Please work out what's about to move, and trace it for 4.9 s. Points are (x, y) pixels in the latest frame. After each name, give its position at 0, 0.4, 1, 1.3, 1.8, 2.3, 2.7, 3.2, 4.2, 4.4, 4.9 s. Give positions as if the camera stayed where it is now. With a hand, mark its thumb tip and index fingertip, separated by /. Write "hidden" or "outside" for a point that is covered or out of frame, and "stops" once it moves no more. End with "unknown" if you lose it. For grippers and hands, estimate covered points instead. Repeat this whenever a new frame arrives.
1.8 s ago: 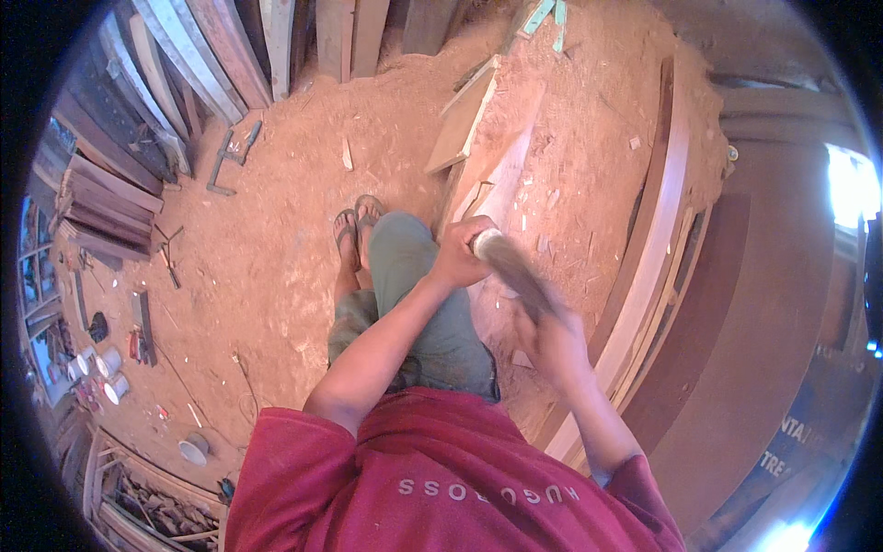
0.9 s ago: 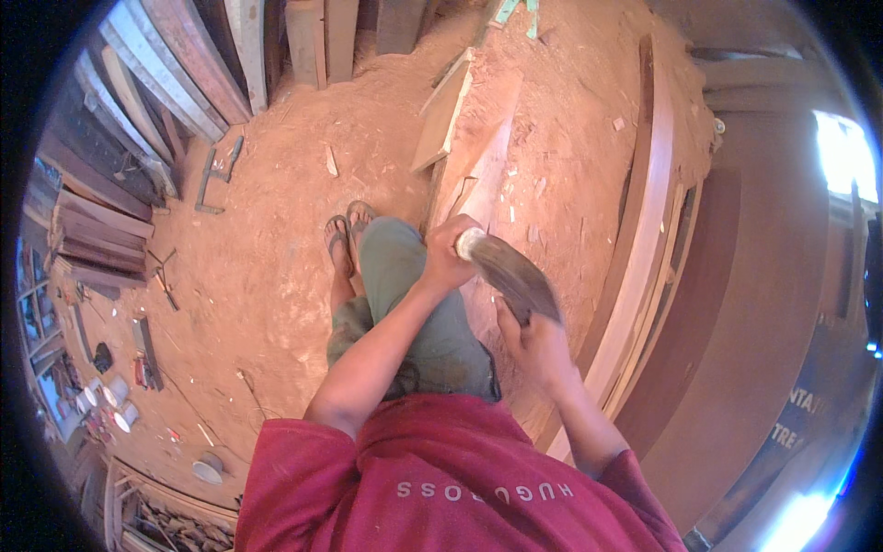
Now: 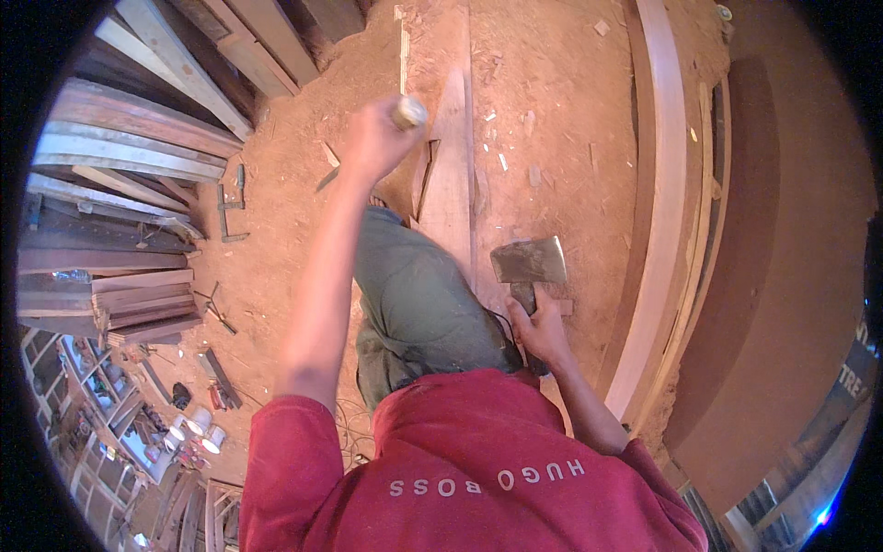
chisel with a pale worn handle: (407, 115) (424, 155) (410, 151) (466, 188) (471, 177) (333, 130) (298, 137) (412, 124) (422, 146) stops
short-handled axe: (527, 269) (526, 277) (520, 269) (527, 260) (540, 264) (562, 240) (544, 237) (539, 247) (536, 261) stops
left hand: (423, 127)/(405, 112) (431, 169)/(418, 150) (423, 166)/(411, 154) (478, 190)/(471, 170) (492, 179)/(478, 173) (363, 111)/(353, 123) (327, 111)/(324, 123) (424, 139)/(412, 127) (430, 165)/(415, 157) (431, 164)/(415, 156) (433, 167)/(423, 163)
right hand: (513, 301)/(521, 299) (508, 310)/(517, 303) (505, 302)/(513, 298) (509, 293)/(517, 291) (516, 297)/(526, 299) (529, 272)/(537, 274) (517, 274)/(527, 275) (513, 285)/(522, 283) (514, 296)/(522, 297) stops

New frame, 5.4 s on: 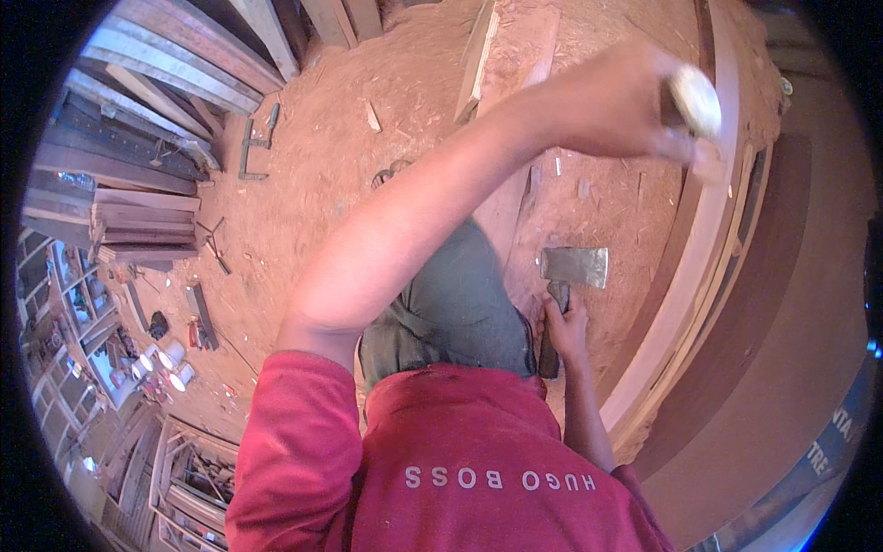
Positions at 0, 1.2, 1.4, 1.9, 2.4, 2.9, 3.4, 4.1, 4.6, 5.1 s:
chisel with a pale worn handle: (687, 102) (463, 189) (444, 195) (461, 186) (468, 180) (474, 161) (464, 184) (469, 173) (464, 170) (460, 169)
short-handled axe: (570, 272) (509, 254) (509, 256) (507, 260) (508, 263) (508, 262) (510, 261) (527, 254) (596, 197) (560, 145)
narrow wood offcut: (705, 160) (681, 173) stops
left hand: (688, 153)/(672, 113) (502, 180)/(491, 179) (474, 172)/(462, 177) (487, 169)/(479, 169) (496, 163)/(489, 164) (502, 151)/(497, 144) (488, 171)/(485, 167) (493, 162)/(492, 163) (498, 158)/(493, 162) (488, 155)/(486, 157)
right hand: (547, 296)/(550, 300) (505, 289)/(520, 270) (503, 290)/(518, 276) (504, 293)/(518, 283) (505, 292)/(517, 287) (505, 291)/(517, 284) (505, 292)/(518, 284) (519, 289)/(530, 271) (613, 254)/(618, 209) (588, 238)/(600, 197)

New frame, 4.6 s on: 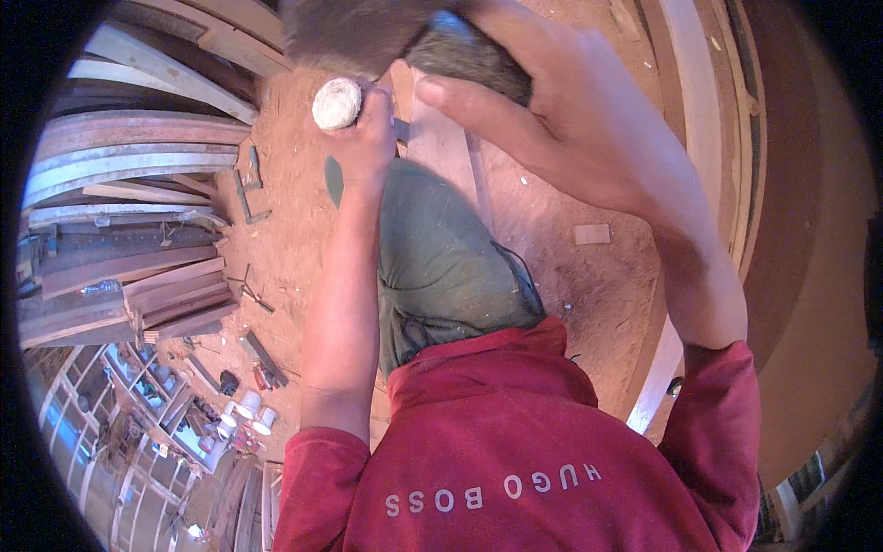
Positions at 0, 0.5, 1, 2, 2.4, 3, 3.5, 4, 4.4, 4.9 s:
chisel with a pale worn handle: (350, 110) (346, 111) (343, 113) (351, 107) (327, 101) (354, 105) (354, 97) (353, 107) (354, 126) (349, 99)
short-handled axe: (379, 33) (292, 20) (307, 32) (296, 26) (324, 53) (435, 17) (422, 18) (283, 26) (430, 72) (480, 168)
left hand: (381, 82)/(377, 88) (368, 85)/(367, 87) (374, 86)/(363, 82) (385, 90)/(371, 85) (352, 70)/(344, 68) (375, 83)/(374, 86) (375, 73)/(373, 79) (386, 94)/(375, 87) (370, 110)/(364, 105) (364, 78)/(359, 80)
right hand: (452, 79)/(454, 34) (406, 81)/(420, 35) (404, 102)/(408, 48) (398, 97)/(410, 48) (418, 102)/(430, 64) (467, 120)/(488, 84) (456, 114)/(470, 71) (391, 98)/(405, 50) (470, 143)/(484, 106) (487, 210)/(504, 190)

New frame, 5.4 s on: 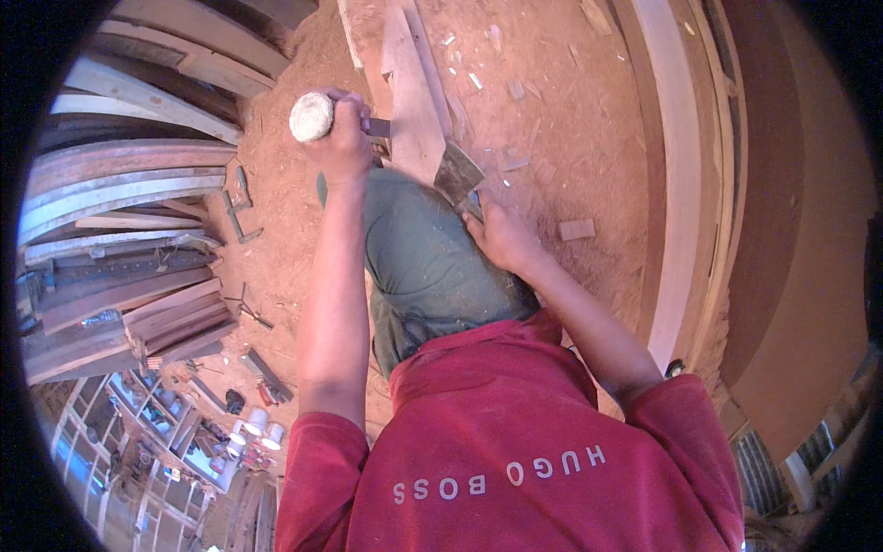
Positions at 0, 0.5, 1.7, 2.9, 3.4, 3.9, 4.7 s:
short-handled axe: (459, 178) (458, 176) (460, 175) (258, 38) (288, 73) hidden (324, 105)
left hand: (342, 96)/(342, 95) (345, 94)/(345, 95) (351, 80)/(352, 82) (363, 101)/(330, 95) (347, 105)/(330, 100) (364, 97)/(341, 88) (370, 102)/(354, 93)
right hand: (469, 215)/(483, 196) (469, 216)/(482, 198) (468, 216)/(482, 196) (374, 124)/(380, 63) (402, 149)/(411, 90) (278, 135)/(328, 17) (393, 143)/(401, 96)

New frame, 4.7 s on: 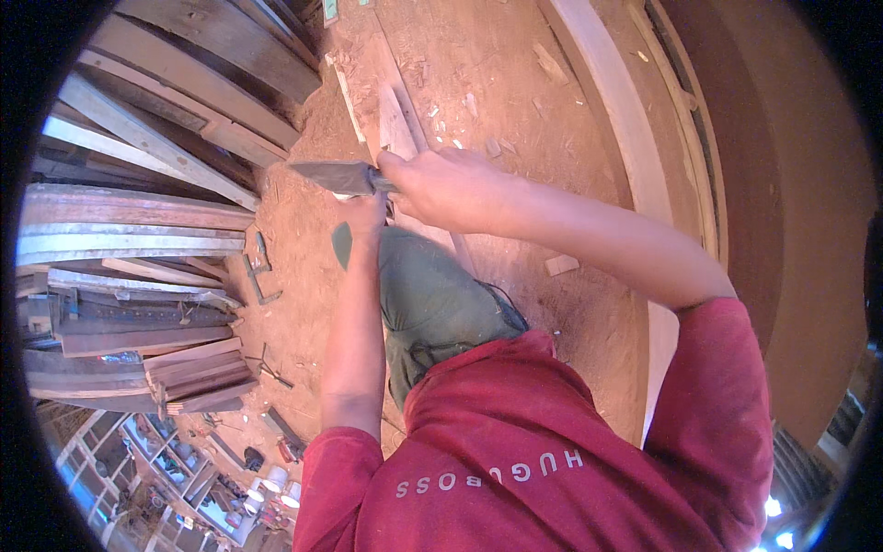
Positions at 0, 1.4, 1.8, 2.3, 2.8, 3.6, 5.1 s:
chisel with a pale worn handle: (346, 193) (347, 159) (348, 160) (342, 166) (347, 161) hidden (342, 178)
short-handled axe: (341, 177) (448, 229) (449, 229) (449, 230) (437, 165) (178, 47) (460, 204)
left hand: (373, 173)/(360, 166) (357, 141)/(358, 140) (358, 143)/(358, 142) (351, 149)/(352, 149) (358, 143)/(358, 145) (363, 143)/(343, 141) (351, 162)/(351, 161)
right hand: (388, 200)/(391, 167) (462, 263)/(471, 246) (463, 264)/(472, 247) (461, 263)/(470, 245) (445, 215)/(454, 197) (280, 111)/(304, 70) (465, 243)/(473, 220)

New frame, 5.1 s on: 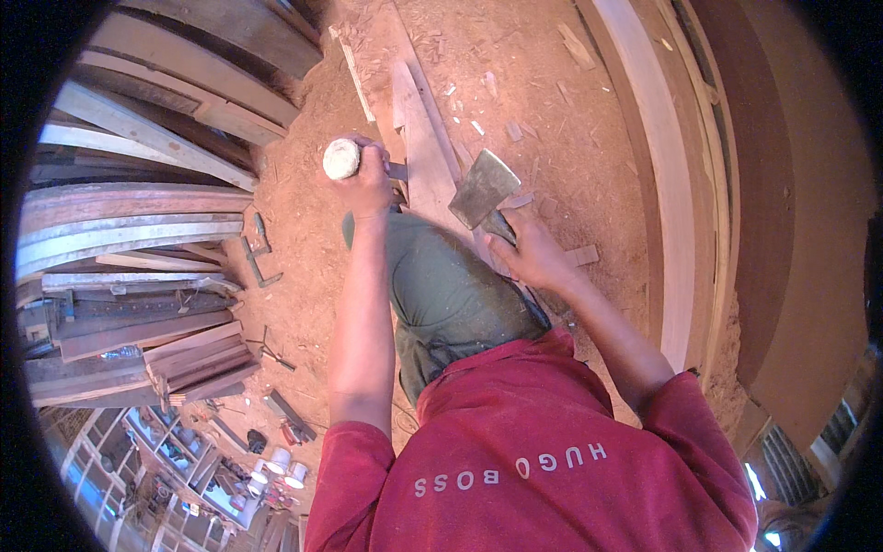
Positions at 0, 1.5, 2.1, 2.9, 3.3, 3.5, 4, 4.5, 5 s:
chisel with a pale worn handle: (355, 163) (351, 147) (352, 134) (350, 159) (346, 131) (347, 126) (356, 111) (355, 106) (354, 101)
short-handled axe: (484, 193) (485, 182) (485, 186) (402, 87) (475, 202) (469, 213) stops
left hand: (365, 145)/(365, 143) (363, 127)/(363, 127) (362, 112)/(367, 114) (360, 143)/(355, 145) (359, 110)/(361, 110) (359, 105)/(358, 104) (367, 94)/(368, 92) (368, 84)/(372, 85) (367, 78)/(369, 80)
right hand: (490, 236)/(497, 210) (491, 231)/(500, 214) (492, 234)/(500, 219) (434, 151)/(445, 121) (488, 238)/(499, 222) (481, 250)/(493, 232) stops

